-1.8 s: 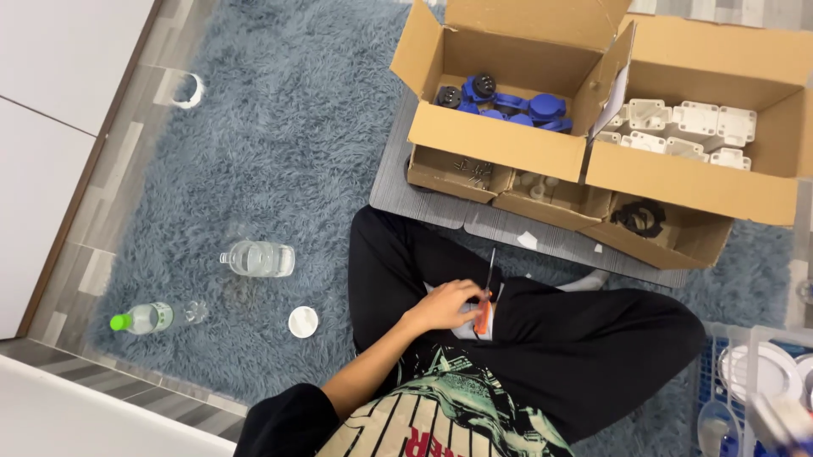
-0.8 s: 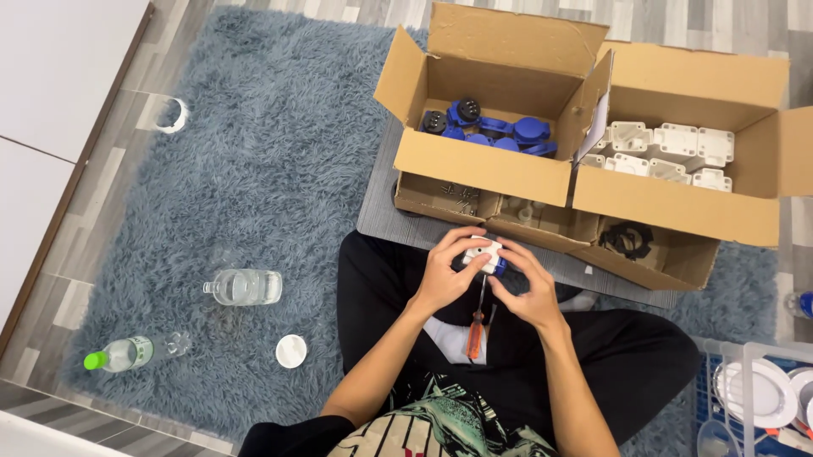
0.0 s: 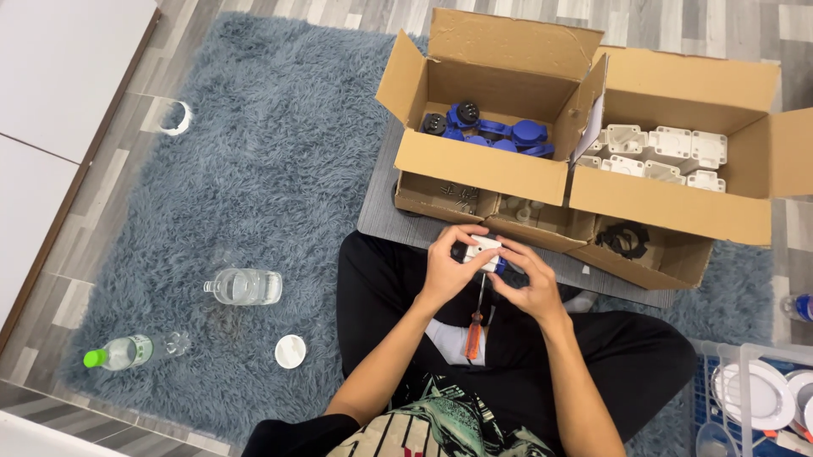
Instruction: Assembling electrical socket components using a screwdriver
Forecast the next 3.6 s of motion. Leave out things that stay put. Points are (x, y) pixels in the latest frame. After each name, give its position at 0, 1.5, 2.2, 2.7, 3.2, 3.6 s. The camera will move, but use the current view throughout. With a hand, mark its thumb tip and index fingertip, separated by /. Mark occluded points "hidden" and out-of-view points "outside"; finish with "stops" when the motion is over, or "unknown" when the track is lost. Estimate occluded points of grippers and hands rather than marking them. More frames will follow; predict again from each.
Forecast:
left hand: (496, 252)/(477, 248) (496, 251)/(488, 242) (580, 347)/(595, 323) unknown
right hand: (489, 274)/(496, 251) (490, 272)/(497, 251) (512, 299)/(525, 288) (491, 271)/(497, 249) stops

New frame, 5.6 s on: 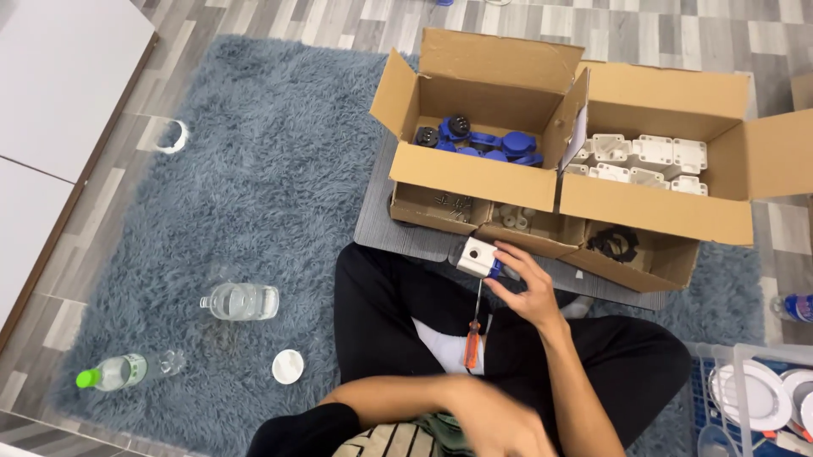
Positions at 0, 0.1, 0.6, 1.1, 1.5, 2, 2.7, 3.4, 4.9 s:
orange-handled screwdriver: (475, 326) (475, 326) (475, 326) (473, 323) (545, 316) (573, 310) (570, 303) (563, 306) (562, 302)
left hand: outside (536, 423)/(535, 425) (506, 280)/(502, 252) (501, 272)/(502, 251) (494, 270)/(502, 251) (494, 273)/(502, 252) (492, 274)/(501, 252) stops
right hand: (487, 280)/(496, 252) (490, 279)/(501, 251) (468, 348)/(477, 326) (472, 360)/(472, 326) (573, 339)/(571, 325) (624, 334)/(622, 326) (622, 320)/(615, 315) (607, 313)/(590, 311) (597, 323)/(605, 312)

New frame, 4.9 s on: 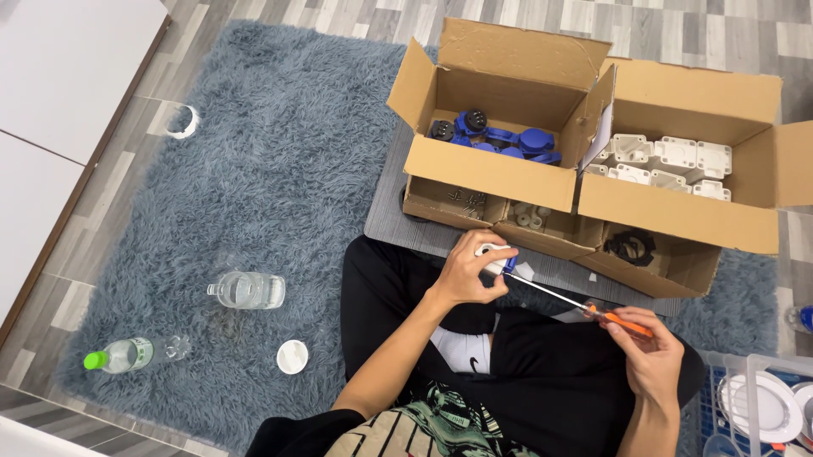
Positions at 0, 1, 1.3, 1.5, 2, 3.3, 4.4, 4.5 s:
orange-handled screwdriver: (582, 307) (578, 310) (583, 307) (579, 311) (581, 305) (584, 311) (596, 314) (598, 313)
left hand: (498, 273)/(514, 253) (498, 274)/(513, 254) (497, 274)/(513, 254) (497, 274)/(513, 254) (497, 274)/(513, 253) (499, 273)/(513, 254) (515, 275)/(518, 269) (513, 273)/(516, 264)
right hand: (609, 328)/(618, 317) (618, 310)/(607, 309) (609, 329)/(621, 312) (624, 312)/(608, 309) (608, 325)/(613, 307) (621, 317)/(612, 314) (626, 339)/(632, 339) (629, 339)/(636, 340)

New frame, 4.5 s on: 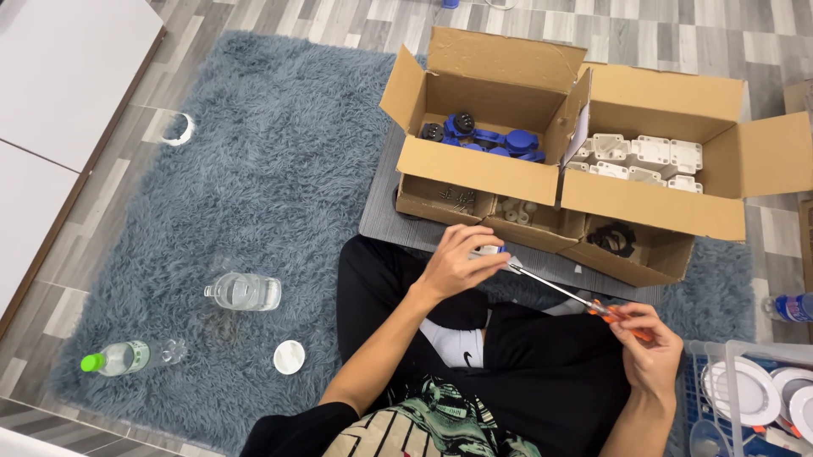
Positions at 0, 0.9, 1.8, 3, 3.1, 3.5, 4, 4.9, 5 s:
orange-handled screwdriver: (586, 303) (588, 306) (588, 305) (577, 297) (574, 297) (567, 296) (572, 294) stops
left hand: (504, 264)/(506, 255) (490, 389)/(500, 394) (493, 363)/(508, 367) (485, 276)/(494, 258) (484, 277)/(495, 258) (495, 269)/(495, 257) stops
right hand: (615, 327)/(622, 326) (617, 330)/(627, 330) (614, 331)/(624, 327) (623, 308)/(618, 303) (621, 308)/(616, 303) (610, 307)/(607, 301) (616, 304)/(614, 299) (617, 297)/(612, 298) (618, 296)/(611, 297)

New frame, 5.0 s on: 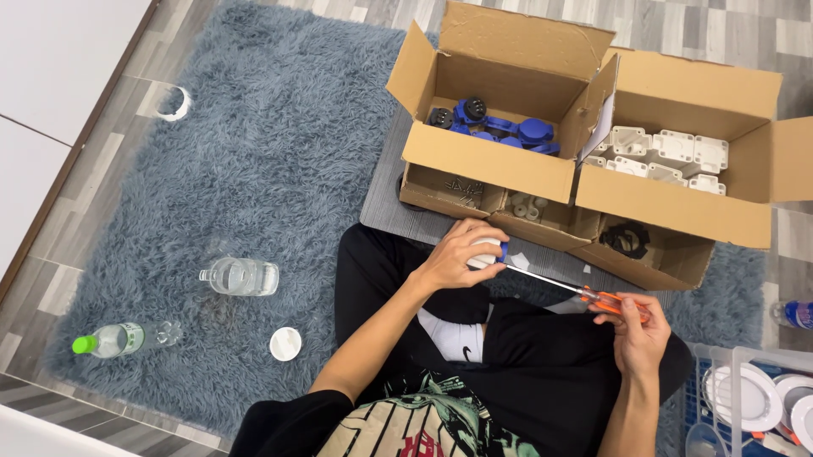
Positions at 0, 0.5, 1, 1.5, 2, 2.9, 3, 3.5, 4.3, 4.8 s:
right hand: (626, 299)/(620, 300) (610, 307)/(608, 304) (617, 298)/(595, 302) (611, 306)/(600, 298) (602, 317)/(613, 295) (610, 299)/(601, 295) (608, 302)/(606, 296) (613, 301)/(599, 304) (609, 306)/(608, 302) (607, 307)/(600, 304)

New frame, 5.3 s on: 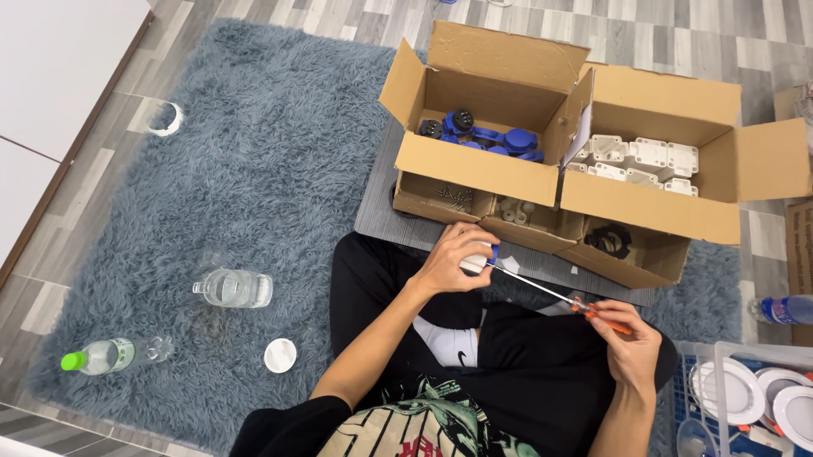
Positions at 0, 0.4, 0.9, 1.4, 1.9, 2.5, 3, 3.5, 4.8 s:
left hand: (489, 266)/(491, 258) (496, 263)/(502, 259) (455, 205)/(446, 206) (496, 275)/(494, 239) (488, 273)/(492, 250) (491, 268)/(491, 256) (492, 268)/(492, 258) (490, 269)/(494, 259) (482, 267)/(493, 261)
right hand: (593, 320)/(598, 315) (601, 324)/(607, 320) (604, 326)/(610, 321) (612, 321)/(615, 307) (619, 314)/(617, 308) (613, 314)/(612, 308) (611, 310)/(607, 305) (610, 307)/(605, 304) (590, 320)/(596, 308)

